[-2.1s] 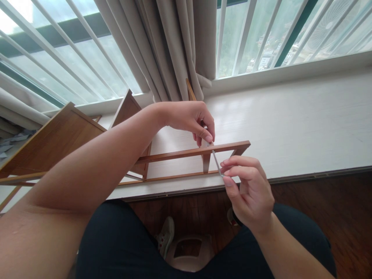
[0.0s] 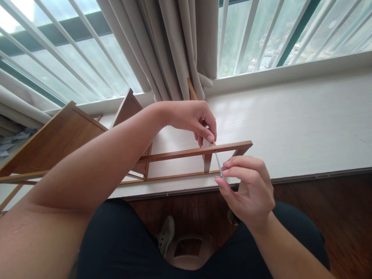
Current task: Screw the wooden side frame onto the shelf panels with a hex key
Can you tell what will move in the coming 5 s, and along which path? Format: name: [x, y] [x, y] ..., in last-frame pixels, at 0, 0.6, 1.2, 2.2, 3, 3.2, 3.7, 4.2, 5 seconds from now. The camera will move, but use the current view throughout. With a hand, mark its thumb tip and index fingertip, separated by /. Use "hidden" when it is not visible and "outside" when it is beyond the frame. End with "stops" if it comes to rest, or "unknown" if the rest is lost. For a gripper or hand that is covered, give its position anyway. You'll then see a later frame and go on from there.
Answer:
silver hex key: [219, 165] [220, 165] [219, 165] [219, 165] [219, 165] [219, 165] [219, 165] [211, 181] [213, 172]
left hand: [214, 144]/[215, 144] [213, 144]/[215, 143] [214, 143]/[215, 144] [213, 144]/[214, 143] [213, 145]/[214, 144] [212, 145]/[214, 143] [212, 145]/[215, 144] [214, 144]/[220, 141] [223, 69]/[211, 86]
right hand: [218, 178]/[223, 176] [222, 178]/[221, 181] [223, 177]/[219, 182] [226, 174]/[220, 182] [227, 174]/[222, 180] [226, 174]/[221, 181] [225, 174]/[221, 183] [222, 181]/[222, 191] [220, 184]/[218, 187]

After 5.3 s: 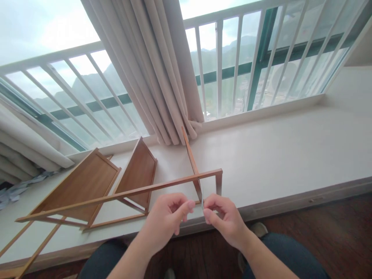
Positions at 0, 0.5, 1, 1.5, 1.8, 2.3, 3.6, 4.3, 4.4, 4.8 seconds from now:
silver hex key: [203, 205] [203, 212] [206, 197] [202, 189] stops
left hand: [196, 201]/[191, 216] [206, 203]/[202, 211] [208, 188]/[209, 193] [204, 184]/[206, 191] [204, 184]/[207, 191] [203, 183]/[205, 191] stops
right hand: [204, 211]/[206, 217] [208, 221]/[211, 228] [208, 204]/[210, 203] [201, 199]/[203, 198] [201, 199]/[203, 200] [200, 198]/[201, 198] [203, 195]/[205, 201] stops

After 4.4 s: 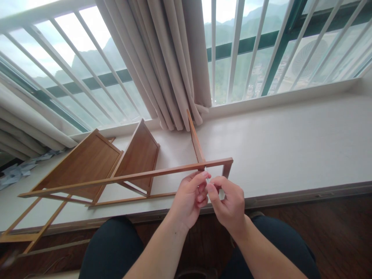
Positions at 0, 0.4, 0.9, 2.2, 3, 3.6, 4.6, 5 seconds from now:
right hand: [210, 185]/[209, 193] [210, 185]/[208, 192] [214, 181]/[212, 194] [204, 186]/[212, 193] [209, 185]/[208, 189] [213, 183]/[208, 189] [216, 183]/[211, 188] [219, 184]/[212, 188]

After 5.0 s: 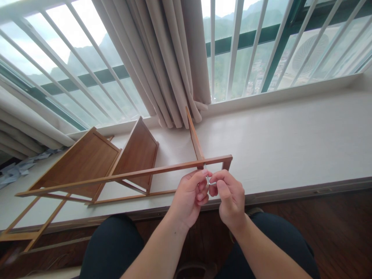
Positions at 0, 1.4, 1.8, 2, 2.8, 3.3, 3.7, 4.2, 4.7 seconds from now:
right hand: [218, 181]/[211, 186] [203, 184]/[209, 186] [203, 183]/[207, 186] [202, 183]/[207, 187] [201, 182]/[206, 188] [202, 183]/[208, 190] [205, 183]/[208, 189] [205, 182]/[205, 188] [209, 182]/[205, 189]

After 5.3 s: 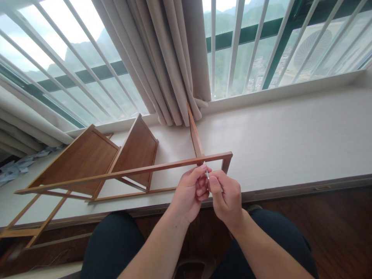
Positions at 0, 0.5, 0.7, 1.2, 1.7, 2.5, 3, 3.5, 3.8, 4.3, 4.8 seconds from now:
right hand: [211, 179]/[207, 188] [213, 179]/[206, 188] [214, 178]/[207, 187] [215, 177]/[208, 185] [214, 177]/[208, 186] [204, 184]/[212, 189] [201, 183]/[208, 184] [201, 181]/[206, 178] [201, 181]/[206, 179] stops

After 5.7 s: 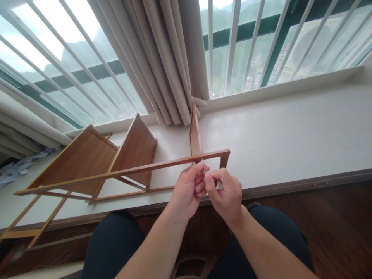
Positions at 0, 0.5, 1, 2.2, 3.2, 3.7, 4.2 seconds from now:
right hand: [207, 176]/[208, 182] [204, 178]/[207, 186] [209, 175]/[206, 189] [210, 174]/[207, 188] [204, 180]/[211, 188] [199, 180]/[209, 185] [198, 180]/[206, 177]

